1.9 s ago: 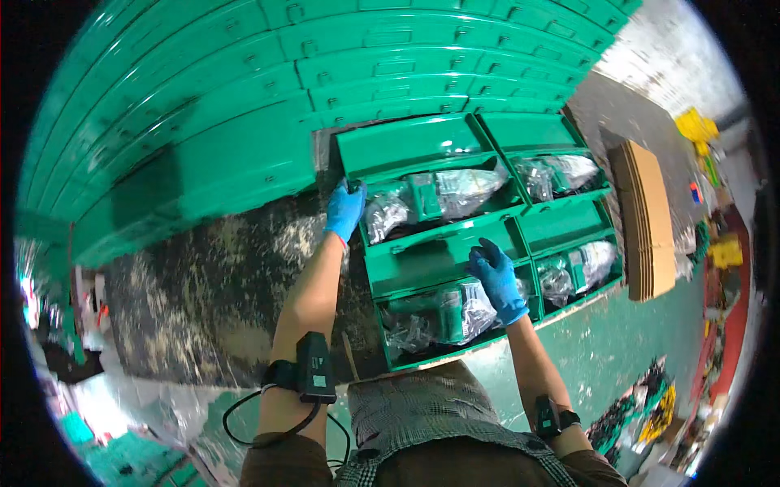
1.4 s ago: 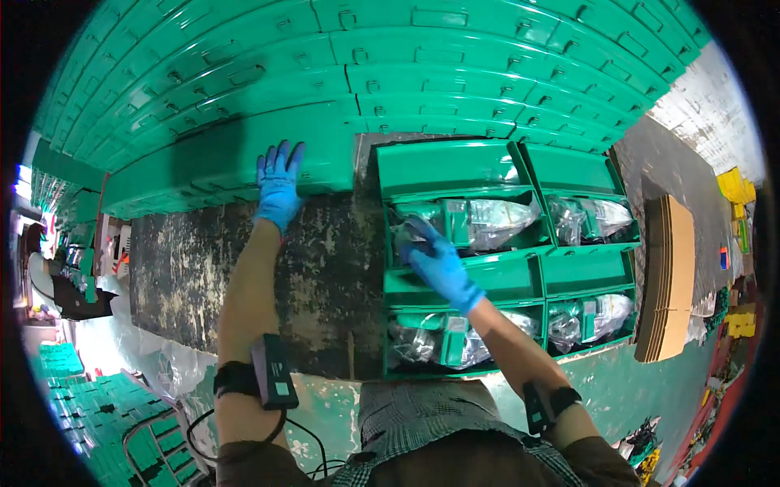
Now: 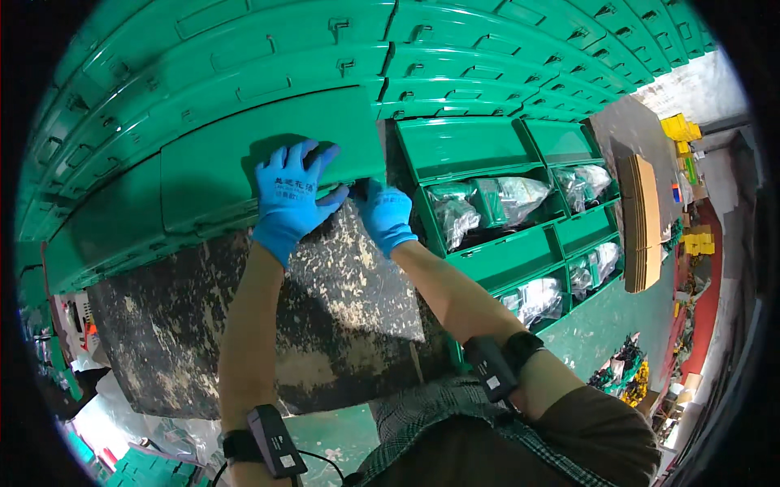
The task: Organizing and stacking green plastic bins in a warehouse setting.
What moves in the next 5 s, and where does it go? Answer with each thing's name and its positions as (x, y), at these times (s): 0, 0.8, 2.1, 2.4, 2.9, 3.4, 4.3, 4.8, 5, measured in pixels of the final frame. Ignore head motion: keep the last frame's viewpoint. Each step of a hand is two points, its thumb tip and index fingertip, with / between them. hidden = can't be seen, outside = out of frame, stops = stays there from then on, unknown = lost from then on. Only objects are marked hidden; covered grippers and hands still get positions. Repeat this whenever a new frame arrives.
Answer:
green case with hinged lid: (480, 187) (475, 187) (457, 141) (443, 146) (474, 143) (474, 143) (474, 143) hidden hidden
green case with hinged lid: (514, 287) (514, 287) (514, 287) (514, 287) (523, 249) (484, 223) (464, 215) (463, 130) (452, 133)
left hand: (340, 191)/(333, 150) (398, 172)/(386, 160) (492, 173)/(500, 154) (497, 187)/(500, 165) (453, 215)/(461, 198) (491, 269)/(500, 245) (461, 236)/(451, 218) (408, 170)/(375, 152) (376, 206)/(354, 196)
right hand: (350, 196)/(364, 186) (519, 228)/(508, 229) (504, 178)/(498, 178) (488, 185)/(496, 182) (573, 174)/(573, 167) (534, 242)/(528, 238) (504, 247)/(530, 213) (525, 168)/(552, 137) (504, 192)/(519, 169)

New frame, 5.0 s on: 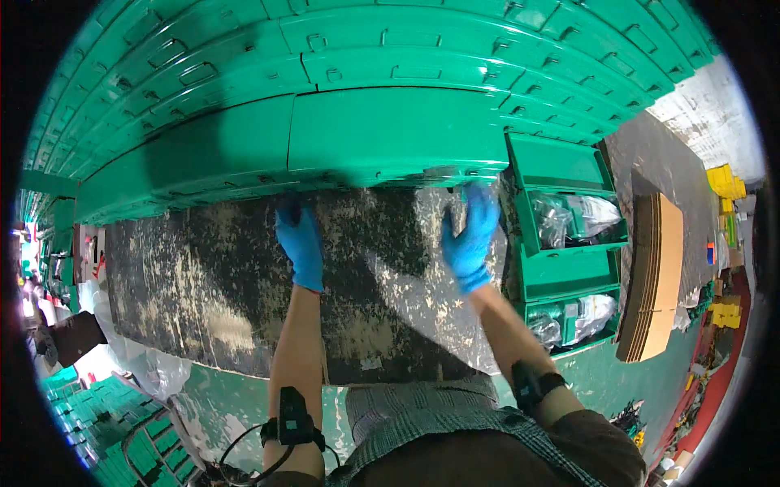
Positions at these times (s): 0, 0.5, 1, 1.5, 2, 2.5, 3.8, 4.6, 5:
green case with hinged lid: (567, 201) (567, 201) (567, 201) (567, 201) (567, 201) (567, 201) (582, 208) (558, 167) (557, 166)
left hand: (309, 198)/(296, 187) (344, 204)/(344, 191) (345, 196)/(349, 190) (358, 187)/(352, 182) (349, 250)/(341, 242) (406, 285)/(388, 260) (515, 202)/(528, 192) (575, 197)/(586, 176) (580, 198)/(584, 175)
right hand: (451, 208)/(467, 183) (351, 194)/(348, 184) (348, 197)/(347, 186) (374, 195)/(366, 191) (360, 213)/(356, 199) (504, 348)/(515, 324) (588, 244)/(578, 232) (587, 206)/(586, 204) (583, 205)/(580, 200)

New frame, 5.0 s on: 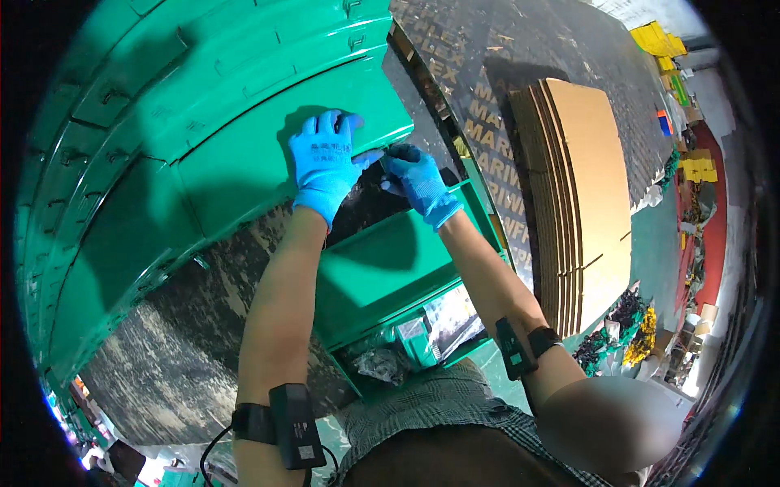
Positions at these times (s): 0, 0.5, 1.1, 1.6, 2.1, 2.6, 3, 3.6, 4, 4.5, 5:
green case with hinged lid: (286, 149) (290, 144) (289, 147) (299, 164) (299, 164) (299, 164) (299, 164) hidden hidden hidden hidden
green case with hinged lid: (407, 302) (407, 302) (400, 305) (389, 277) (386, 275) (383, 272) (376, 268) (247, 163) (233, 165) (233, 165) hidden
left hand: (371, 154)/(357, 121) (366, 158)/(362, 123) (348, 234)/(352, 216) (383, 333)/(378, 306) (413, 277)/(431, 247) (426, 278)/(436, 247) (318, 285)/(283, 270) (233, 246)/(203, 232) (229, 263)/(230, 259) (275, 261)/(267, 256) (385, 437)/(384, 434)
right hand: (385, 160)/(384, 151) (389, 159)/(390, 156) (392, 159)/(404, 150) (489, 288)/(481, 284) (446, 276)/(436, 273) (445, 275)/(449, 269) (435, 266)/(468, 231) (397, 131)/(427, 81) (294, 287)/(271, 261) (362, 282)/(360, 259) (330, 425)/(300, 420)

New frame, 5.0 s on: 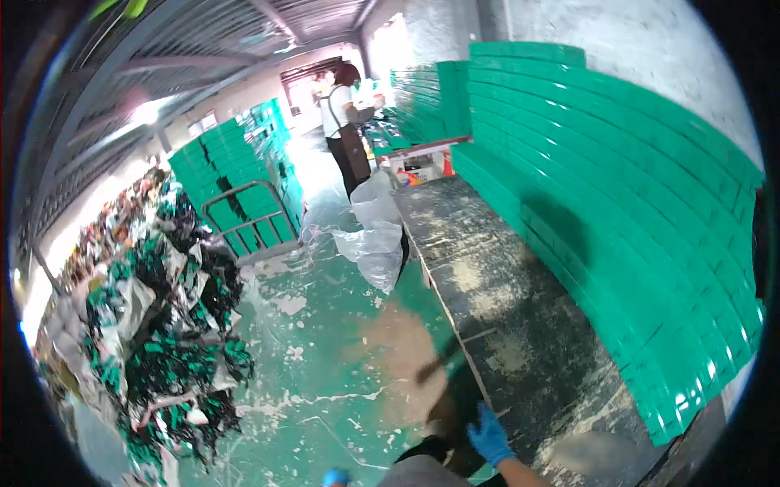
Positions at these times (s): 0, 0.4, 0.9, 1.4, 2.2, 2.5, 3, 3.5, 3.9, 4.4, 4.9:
strapped bundle of green cases: (232, 144) (232, 144) (232, 144) (232, 144) (232, 144) (232, 144) (225, 139) (226, 148) (228, 148) (236, 152) (219, 177)
left hand: (356, 463)/(354, 462) (322, 475)/(324, 478) (245, 413)/(246, 412) (137, 212)/(121, 206) (210, 164)/(208, 162) (222, 159)/(219, 159) (223, 148)/(220, 149) (222, 147)/(223, 149) (220, 150)/(221, 153) (228, 144)/(232, 145) (239, 158)/(242, 160)
right hand: (467, 431)/(481, 407) (430, 434)/(430, 420) (334, 385)/(339, 383) (306, 314)/(313, 313) (330, 255)/(330, 255) (298, 191)/(297, 192) (263, 133)/(265, 130) (253, 125)/(252, 125) (250, 123)/(246, 127) (248, 123)/(244, 126) (210, 174)/(205, 183)

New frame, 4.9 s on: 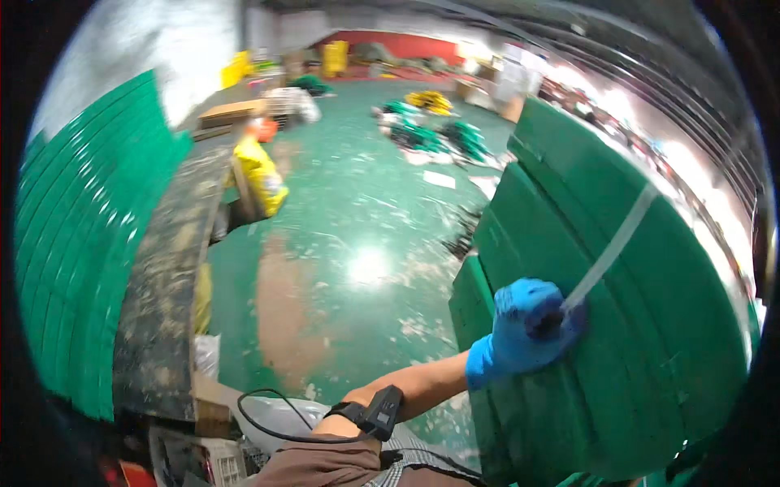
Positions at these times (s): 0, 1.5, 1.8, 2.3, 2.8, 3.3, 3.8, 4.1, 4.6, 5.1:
strapped bundle of green cases: (609, 304) (185, 161) (152, 177) (171, 179) (174, 169) (183, 154) (186, 149) (190, 141) stops
left hand: (568, 309)/(549, 314) (182, 147)/(187, 156) (164, 157)/(168, 161) (207, 157)/(205, 158) (191, 241)/(193, 245) (212, 184)/(214, 187) (197, 189)/(194, 195) (205, 176)/(204, 180) (241, 206)/(240, 208) (229, 171)/(224, 176)
right hand: (657, 323)/(646, 311) (231, 91)/(223, 99) (173, 115)/(168, 119) (163, 144)/(158, 145) (213, 139)/(211, 150) (197, 129)/(197, 133) (216, 127)/(211, 136) (217, 123)/(216, 126) (178, 115)/(182, 113) (139, 100)/(139, 99)

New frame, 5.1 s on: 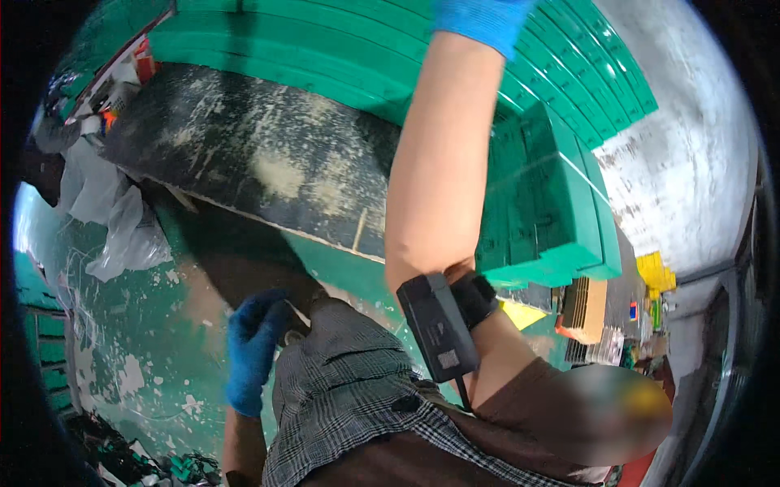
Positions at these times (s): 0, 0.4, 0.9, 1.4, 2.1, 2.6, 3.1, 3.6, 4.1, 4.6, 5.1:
scissors: hidden hidden hidden hidden hidden (129, 166) (129, 166) (131, 171) (132, 174) (124, 166) (137, 92)
left hand: (277, 309)/(278, 292) (261, 204)/(267, 168) (137, 184)/(145, 171) (91, 223)/(97, 218) (116, 175)/(119, 173) (105, 160)/(108, 162) (144, 143)/(145, 148) (140, 157)/(142, 161) (138, 159)/(137, 160) (120, 152)/(121, 151) (136, 67)/(146, 68)
right hand: outside (252, 44)/(242, 54) (160, 141)/(169, 133) (152, 167)/(158, 154) (166, 151)/(170, 153) (177, 108)/(187, 100) (166, 102)/(173, 90) (164, 105)/(172, 95) (166, 105)/(177, 96) (163, 103)/(172, 89) (165, 77)/(187, 58)

